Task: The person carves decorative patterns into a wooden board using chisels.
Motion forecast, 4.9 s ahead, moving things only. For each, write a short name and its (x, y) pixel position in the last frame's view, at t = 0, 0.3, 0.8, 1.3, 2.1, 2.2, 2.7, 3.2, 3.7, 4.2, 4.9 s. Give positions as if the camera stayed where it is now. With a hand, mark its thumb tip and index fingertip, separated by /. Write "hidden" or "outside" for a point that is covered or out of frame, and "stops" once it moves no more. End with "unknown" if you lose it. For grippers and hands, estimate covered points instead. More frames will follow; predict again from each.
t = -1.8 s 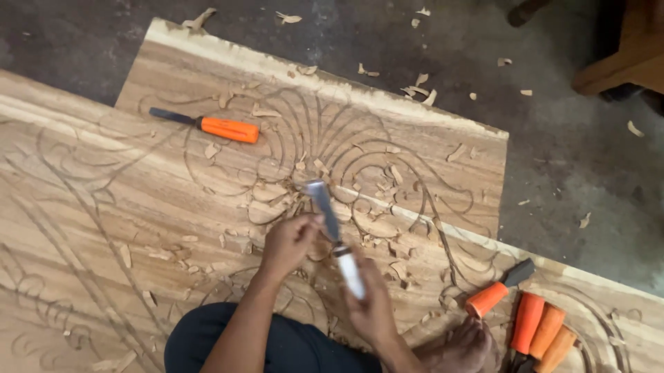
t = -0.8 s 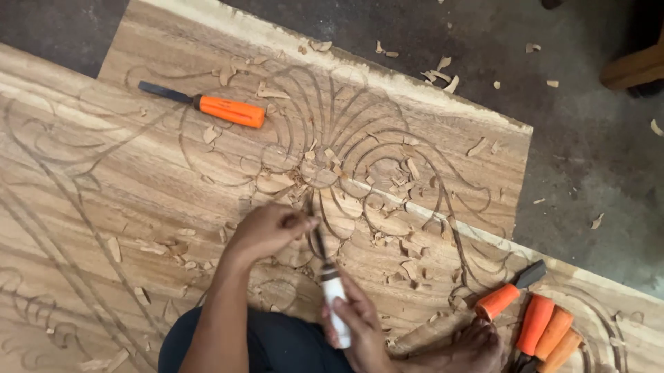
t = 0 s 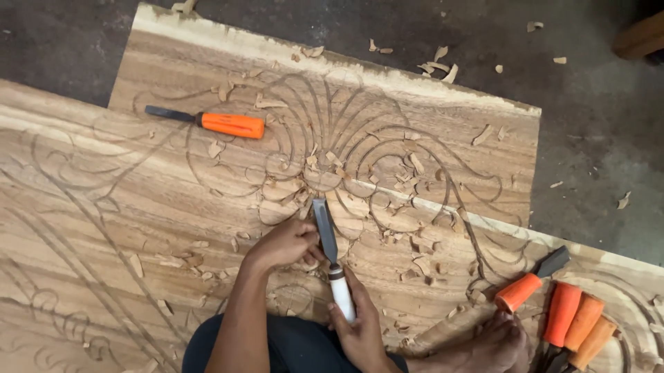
white-handled chisel: (334, 261) (332, 261) (329, 258) (328, 259) (317, 256) (325, 262) (331, 260) (331, 260) (391, 246) (397, 242) (359, 259)
left hand: (318, 234)/(320, 247) (328, 238)/(322, 248) (325, 231)/(322, 243) (324, 233)/(322, 244) (311, 228)/(316, 234) (317, 230)/(320, 240) (329, 232)/(324, 244) (328, 231)/(323, 243) (341, 243)/(344, 242) (333, 231)/(332, 202) (358, 244)/(352, 251)
right hand: (331, 304)/(344, 267) (332, 305)/(346, 267) (325, 308)/(341, 266) (325, 306)/(340, 264) (318, 307)/(329, 269) (323, 307)/(336, 266) (328, 305)/(344, 264) (326, 302)/(343, 262) (368, 289)/(402, 260) (377, 282)/(407, 253) (354, 299)/(373, 266)

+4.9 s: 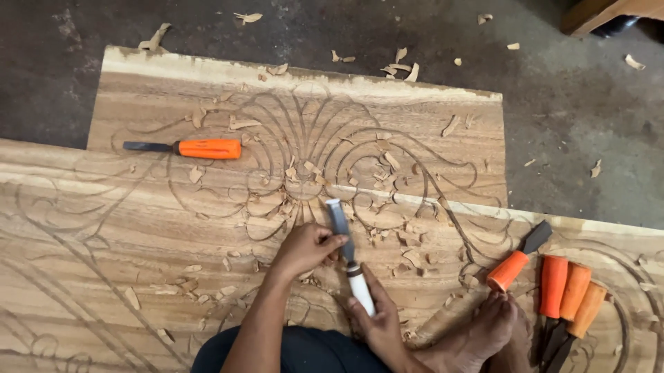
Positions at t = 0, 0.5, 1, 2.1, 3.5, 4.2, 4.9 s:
white-handled chisel: (351, 259) (347, 264) (345, 256) (351, 261) (350, 248) (354, 254) (358, 240)
left hand: (348, 245)/(343, 252) (340, 238)/(337, 247) (339, 234)/(337, 244) (342, 234)/(338, 246) (334, 224)/(333, 239) (340, 224)/(336, 242) (336, 217)/(337, 229)
right hand: (351, 299)/(366, 264) (351, 301)/(358, 269) (351, 291)/(356, 261) (356, 296)/(362, 265) (391, 276)/(391, 256) (406, 270)/(398, 253) (373, 269)/(371, 242)

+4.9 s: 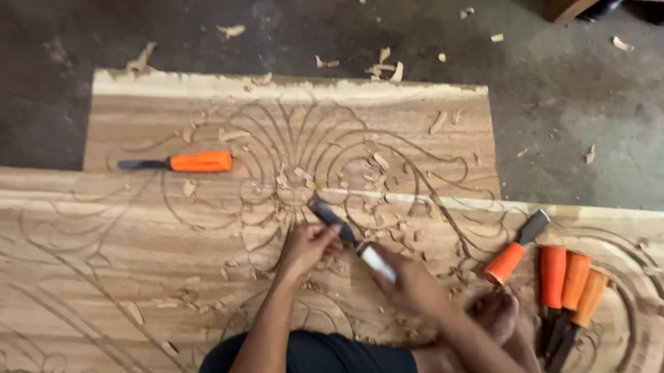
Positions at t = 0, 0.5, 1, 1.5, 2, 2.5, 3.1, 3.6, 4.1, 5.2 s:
white-handled chisel: (355, 242) (371, 250) (363, 260) (352, 269) (344, 264) (347, 264) (343, 252) (366, 251) (362, 258) (328, 263)
left hand: (331, 221)/(334, 233) (324, 221)/(322, 223) (323, 236)/(321, 245) (334, 240)/(331, 250) (328, 231)/(326, 242) (334, 235)/(330, 249) (321, 226)/(322, 236) (315, 223)/(319, 219) (343, 241)/(341, 255) (318, 239)/(322, 240)
right hand: (371, 271)/(367, 244) (380, 288)/(386, 260) (371, 293)/(375, 265) (363, 295)/(361, 269) (355, 287)/(353, 262) (358, 292)/(357, 266) (355, 286)/(355, 256) (380, 281)/(378, 254) (380, 282)/(373, 258) (331, 294)/(337, 269)

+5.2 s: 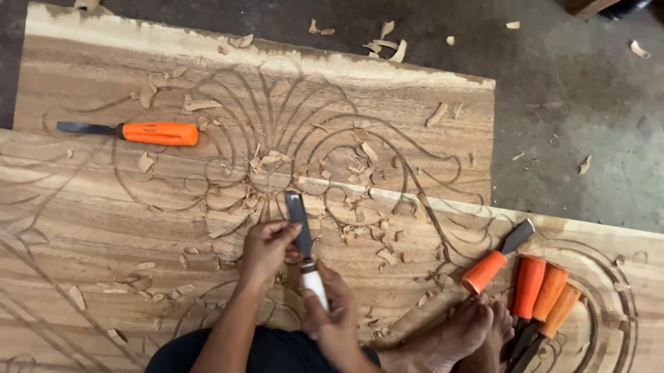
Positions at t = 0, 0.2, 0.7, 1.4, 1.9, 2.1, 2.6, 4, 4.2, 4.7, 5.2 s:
white-handled chisel: (307, 257) (274, 262) (384, 229) (351, 257) (347, 255) (343, 256) (300, 267) (353, 250) (345, 256) (350, 258) (346, 251)
left hand: (299, 229)/(302, 231) (266, 227)/(274, 226) (291, 213)/(270, 179) (326, 233)/(324, 243) (323, 229)/(326, 233) (319, 228)/(323, 233) (291, 219)/(297, 226) (328, 224)/(330, 234) (322, 223)/(325, 229) (326, 226)/(324, 237) (321, 225)/(324, 230)
right hand: (308, 293)/(316, 264) (297, 299)/(299, 268) (389, 267)/(399, 234) (369, 281)/(360, 254) (362, 283)/(356, 254) (354, 285)/(350, 255) (290, 295)/(303, 271) (369, 277)/(362, 247) (353, 289)/(350, 257) (365, 284)/(360, 253) (358, 281)/(355, 249)

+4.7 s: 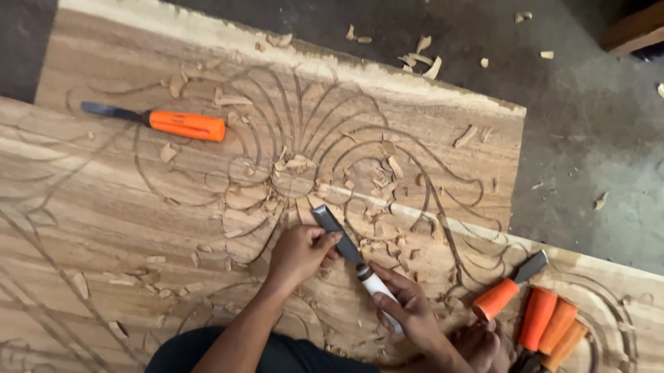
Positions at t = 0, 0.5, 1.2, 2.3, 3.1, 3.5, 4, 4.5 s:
white-handled chisel: (360, 267) (356, 258) (343, 262) (376, 258) (381, 261) (348, 268) stops
left hand: (339, 233)/(335, 244) (333, 231)/(335, 236) (328, 226)/(331, 235) (324, 236)/(325, 221) (261, 170)/(263, 178) (338, 246)/(330, 259) (336, 243)/(332, 251) (333, 238)/(331, 248)
right hand: (373, 294)/(369, 263) (367, 291)/(364, 258) (405, 302)/(397, 284) (370, 299)/(380, 264) (375, 296)/(382, 265) (360, 301)/(361, 269) (362, 298)/(361, 268) (365, 295)/(363, 265)

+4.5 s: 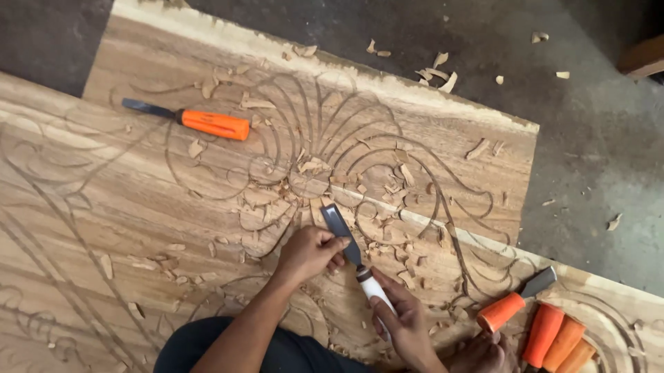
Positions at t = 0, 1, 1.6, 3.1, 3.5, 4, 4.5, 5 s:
white-handled chisel: (360, 268) (357, 256) (454, 253) (454, 186) stops
narrow orange-handled chisel: (187, 118) (187, 118) (199, 147) (318, 146) (355, 150) (345, 173) (331, 139) (330, 154)
left hand: (346, 244)/(343, 253) (336, 237)/(342, 243) (261, 184)/(253, 145) (346, 151)/(333, 154) (377, 158)/(362, 161) (357, 191)/(367, 169) (348, 149)/(345, 130) (354, 159)/(342, 163)
right hand: (373, 302)/(373, 273) (373, 304)/(370, 276) (431, 278)/(442, 268) (403, 204)/(399, 198) (502, 135)/(492, 147) (383, 131)/(354, 123) (422, 228)/(409, 219) (423, 222)/(411, 214)

